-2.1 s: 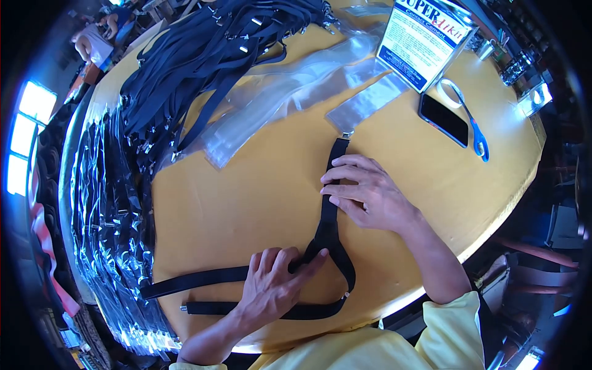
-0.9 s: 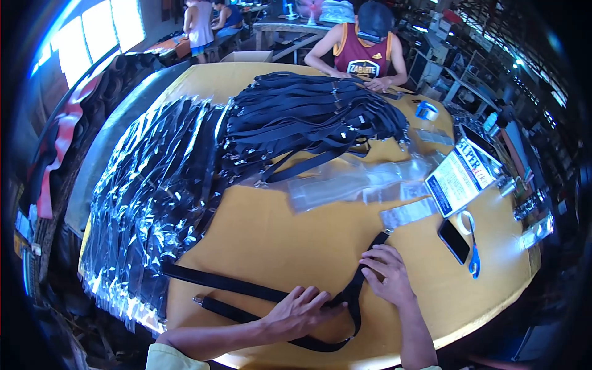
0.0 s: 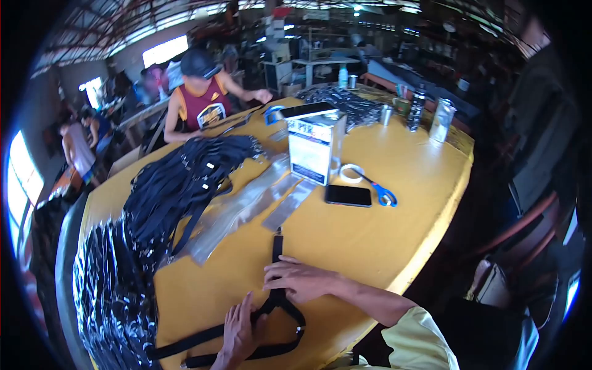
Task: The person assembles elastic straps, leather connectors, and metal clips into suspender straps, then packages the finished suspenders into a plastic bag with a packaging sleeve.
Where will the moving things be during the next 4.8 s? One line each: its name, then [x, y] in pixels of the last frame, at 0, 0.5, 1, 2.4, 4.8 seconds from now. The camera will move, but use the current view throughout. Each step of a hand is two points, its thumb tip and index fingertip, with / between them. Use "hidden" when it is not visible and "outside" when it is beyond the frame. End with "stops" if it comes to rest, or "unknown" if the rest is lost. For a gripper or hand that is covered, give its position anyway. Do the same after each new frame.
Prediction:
black Y-shaped suspenders: [276, 300] [265, 307] [248, 307] [412, 236] [411, 159]
left hand: [263, 317]/[249, 292] [236, 301]/[240, 288] [258, 332]/[256, 320] [423, 137]/[437, 143] [116, 336]/[104, 308]
right hand: [291, 291]/[267, 288] [275, 302]/[286, 299] [284, 299]/[297, 303] [449, 305]/[451, 293] [408, 169]/[412, 169]

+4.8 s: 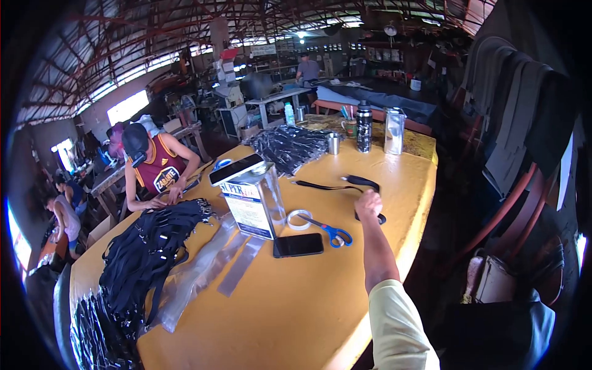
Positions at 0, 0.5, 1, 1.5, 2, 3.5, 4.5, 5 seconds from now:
black Y-shaped suspenders: [364, 185] [345, 181] [350, 187] [349, 192] stops
black Y-shaped suspenders: hidden hidden hidden hidden [165, 205] [154, 354] [180, 321] [181, 316]
right hand: [362, 197]/[368, 195] [339, 194]/[353, 179] [329, 208]/[340, 203] [190, 250]/[202, 246] [172, 211]/[170, 204] [136, 294]/[96, 301] [159, 288]/[141, 290] [165, 289]/[144, 292]

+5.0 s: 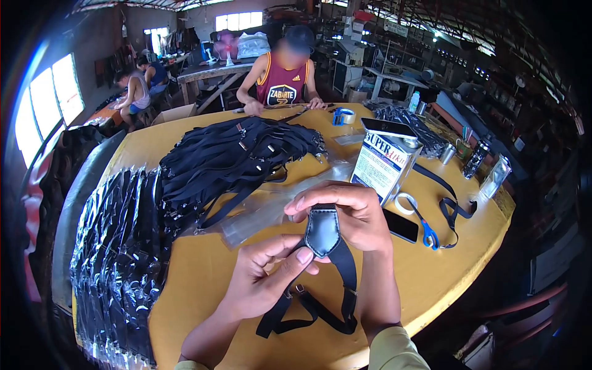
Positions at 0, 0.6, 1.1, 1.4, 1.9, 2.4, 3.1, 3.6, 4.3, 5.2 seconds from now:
black Y-shaped suspenders: [337, 254] [336, 256] [340, 257] [340, 255] [337, 258] [316, 279] [278, 291] [195, 263] [205, 311] [195, 331]
left hand: [308, 253]/[322, 249] [308, 254]/[322, 252] [311, 256]/[323, 252] [311, 254]/[321, 252] [308, 255]/[320, 250] [315, 290]/[315, 229] [250, 280]/[218, 212] [131, 99]/[115, 56] [114, 268]/[92, 256] [112, 313]/[106, 306]
right hand: [317, 213]/[296, 206] [320, 215]/[296, 208] [326, 216]/[300, 208] [323, 214]/[298, 205] [326, 214]/[298, 201] [310, 203]/[351, 137] [268, 336]/[242, 299] [238, 341]/[205, 317] [337, 344]/[342, 339] [317, 326]/[306, 317]

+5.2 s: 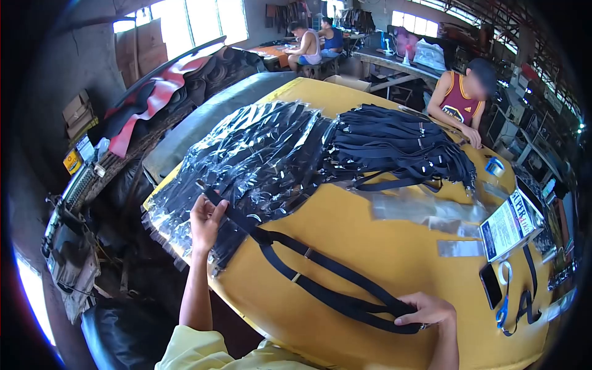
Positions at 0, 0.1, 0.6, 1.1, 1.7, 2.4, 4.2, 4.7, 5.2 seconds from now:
black Y-shaped suspenders: [301, 264] [301, 265] [326, 275] [333, 276] [343, 272] [351, 274] [345, 270] stops
left hand: [223, 203]/[219, 194] [227, 209]/[203, 191] [323, 290]/[333, 262] [328, 285]/[336, 256] [312, 262]/[320, 237] [308, 254]/[315, 233] unknown
right hand: [396, 323]/[390, 311] [396, 323]/[389, 312] [404, 306]/[402, 301] [426, 295]/[427, 290] [432, 278]/[432, 271] [454, 271]/[456, 261] unknown

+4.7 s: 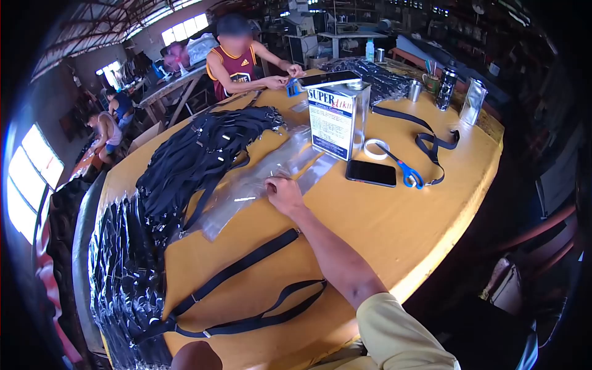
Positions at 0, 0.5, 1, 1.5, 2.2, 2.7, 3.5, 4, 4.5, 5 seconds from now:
clear plastic sleeve: [259, 185] [259, 185] [259, 185] [259, 185] [259, 184] [260, 184] [255, 176] [231, 170] [244, 155] [247, 202]

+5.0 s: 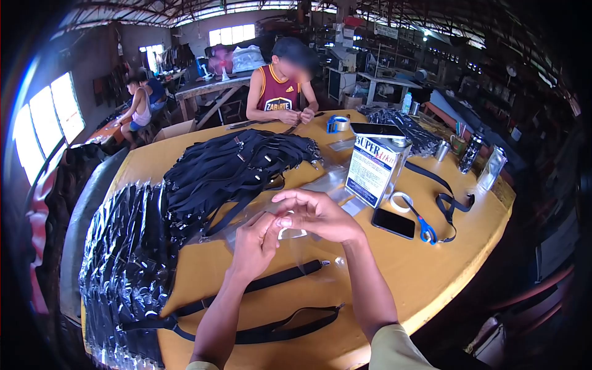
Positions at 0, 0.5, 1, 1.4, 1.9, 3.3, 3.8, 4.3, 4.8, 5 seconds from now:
black Y-shaped suspenders: [242, 310] [242, 310] [242, 310] [242, 310] [233, 311] [227, 319] stops
clear plastic sleeve: [313, 233] [324, 235] [303, 239] [324, 224] [355, 221] [323, 249] [319, 255] [322, 256] [315, 258] [309, 261]
left hand: [281, 221]/[277, 228] [282, 215]/[286, 227] [274, 216]/[274, 232] [257, 214]/[271, 244] [320, 274]/[309, 259] [284, 246]/[274, 231] [288, 253]/[281, 243] [275, 266]/[267, 266] [278, 271]/[263, 267] [285, 263]/[263, 253]
right hand: [284, 222]/[275, 200] [294, 216]/[288, 196] [284, 218]/[279, 199] [304, 203]/[301, 184] [356, 190]/[359, 165] [312, 234]/[298, 207] [306, 246]/[291, 217] [306, 246]/[289, 219] [291, 252]/[278, 225] [280, 260]/[266, 231]

